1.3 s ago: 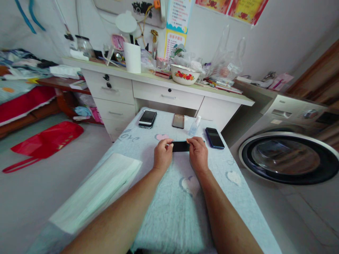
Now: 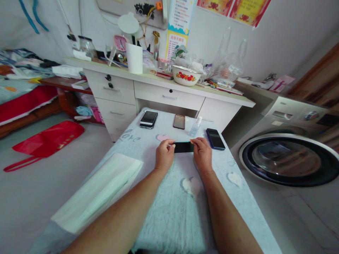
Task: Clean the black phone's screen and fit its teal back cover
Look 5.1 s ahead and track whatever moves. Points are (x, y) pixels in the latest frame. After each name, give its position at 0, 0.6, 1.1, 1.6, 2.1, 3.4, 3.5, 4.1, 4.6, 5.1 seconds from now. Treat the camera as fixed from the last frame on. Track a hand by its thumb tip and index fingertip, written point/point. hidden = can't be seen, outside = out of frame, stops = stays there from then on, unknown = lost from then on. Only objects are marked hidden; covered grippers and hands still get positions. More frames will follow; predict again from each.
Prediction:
small orange cleaning cloth: (192, 142) (196, 141) (197, 141) (198, 141) (201, 141) (202, 162) stops
right hand: (195, 143)/(190, 141) (200, 143)/(194, 141) (201, 142)/(196, 141) (202, 142)/(197, 141) (204, 142)/(200, 140) (203, 143)/(200, 144) (204, 143)/(200, 144) (203, 147)/(198, 149) (205, 141)/(201, 141) (203, 146)/(198, 150)

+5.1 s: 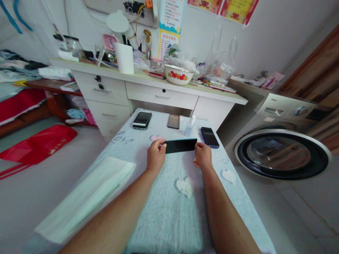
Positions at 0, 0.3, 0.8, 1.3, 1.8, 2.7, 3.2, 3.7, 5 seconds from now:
small orange cleaning cloth: (195, 162) (195, 160) (196, 162) (196, 163) (200, 155) (186, 136) (182, 138) (181, 138) (186, 138)
left hand: (165, 145)/(166, 141) (165, 145)/(165, 141) (165, 145)/(166, 142) (165, 145)/(166, 141) (168, 145)/(169, 142) (176, 146)/(176, 139) (176, 144)/(178, 140) stops
right hand: (196, 146)/(192, 149) (197, 141)/(194, 141) (196, 145)/(193, 149) (197, 146)/(193, 151) (204, 138)/(201, 135) (192, 141)/(184, 135) (187, 144)/(180, 136) (187, 144)/(180, 135) (192, 142)/(185, 135)

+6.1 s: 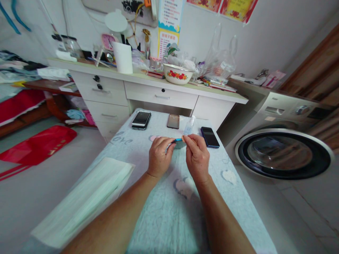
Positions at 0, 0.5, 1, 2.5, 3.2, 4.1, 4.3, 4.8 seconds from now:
right hand: (189, 144)/(182, 136) (192, 143)/(184, 136) (189, 144)/(181, 137) (184, 147)/(177, 139) (188, 145)/(181, 138) (188, 144)/(182, 137) (189, 144)/(182, 137) (180, 147)/(173, 139)

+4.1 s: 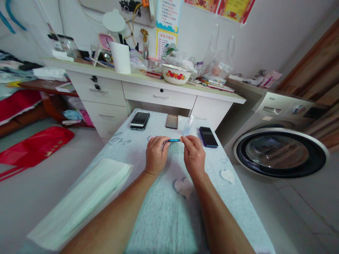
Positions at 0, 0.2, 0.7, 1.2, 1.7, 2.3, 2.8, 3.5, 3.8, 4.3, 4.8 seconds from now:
black phone with teal back: (174, 141) (174, 141) (172, 142) (174, 140) (175, 140) (177, 142) (177, 145) (186, 147) (187, 146) (187, 147) (177, 148)
small orange cleaning cloth: hidden hidden hidden (183, 140) (185, 160) (186, 159) (179, 142) hidden hidden hidden (175, 146)
left hand: (169, 143)/(170, 140) (168, 142)/(170, 140) (171, 144)/(173, 141) (169, 143)/(170, 141) (167, 142)/(168, 140) (169, 145)/(170, 142) (170, 149)/(172, 148) (168, 157)/(169, 154) (169, 154)/(169, 152) (168, 152)/(169, 151) (167, 151)/(168, 150)
right hand: (187, 144)/(180, 137) (188, 144)/(180, 137) (178, 147)/(172, 139) (187, 142)/(181, 136) (186, 140)/(183, 137) (189, 142)/(183, 135) (183, 144)/(176, 139) (174, 149)/(167, 147) (174, 149)/(168, 146) (175, 149)/(170, 147) (178, 147)/(173, 146)

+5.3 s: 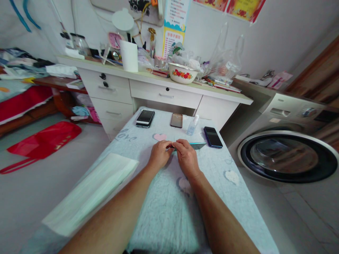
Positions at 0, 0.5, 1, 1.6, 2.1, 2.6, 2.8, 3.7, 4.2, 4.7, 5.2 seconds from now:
black phone with teal back: (193, 146) (182, 147) (192, 146) (182, 147) (186, 146) (193, 146) (192, 146) (181, 147) (192, 145) (182, 147) (191, 146)
right hand: (178, 147)/(171, 145) (182, 145)/(177, 142) (179, 147)/(172, 143) (184, 144)/(179, 142) (182, 144)/(177, 143) (179, 145)/(174, 143) (178, 145)/(173, 144) (184, 144)/(179, 142) (177, 145)/(172, 143) (185, 144)/(179, 142) (180, 145)/(174, 143)

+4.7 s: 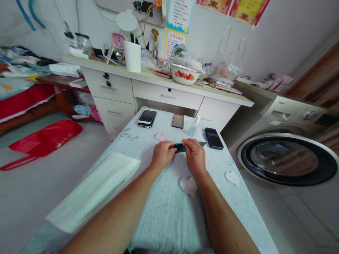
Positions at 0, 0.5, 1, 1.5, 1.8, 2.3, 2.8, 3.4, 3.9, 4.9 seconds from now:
black phone with teal back: (183, 147) (193, 146) (184, 147) (183, 147) (193, 146) (189, 147) (184, 147) (184, 146) (184, 146) (181, 147)
small orange cleaning cloth: (184, 143) (178, 143) (187, 141) (184, 142) (178, 142) (179, 142) (185, 141) (190, 140) (191, 140) (182, 142)
right hand: (187, 144)/(181, 142) (181, 145)/(175, 143) (191, 143)/(185, 142) (187, 144)/(182, 142) (182, 145)/(176, 143) (183, 145)/(177, 143) (189, 143)/(184, 142) (193, 142)/(188, 141) (194, 142)/(189, 141) (185, 144)/(179, 143)

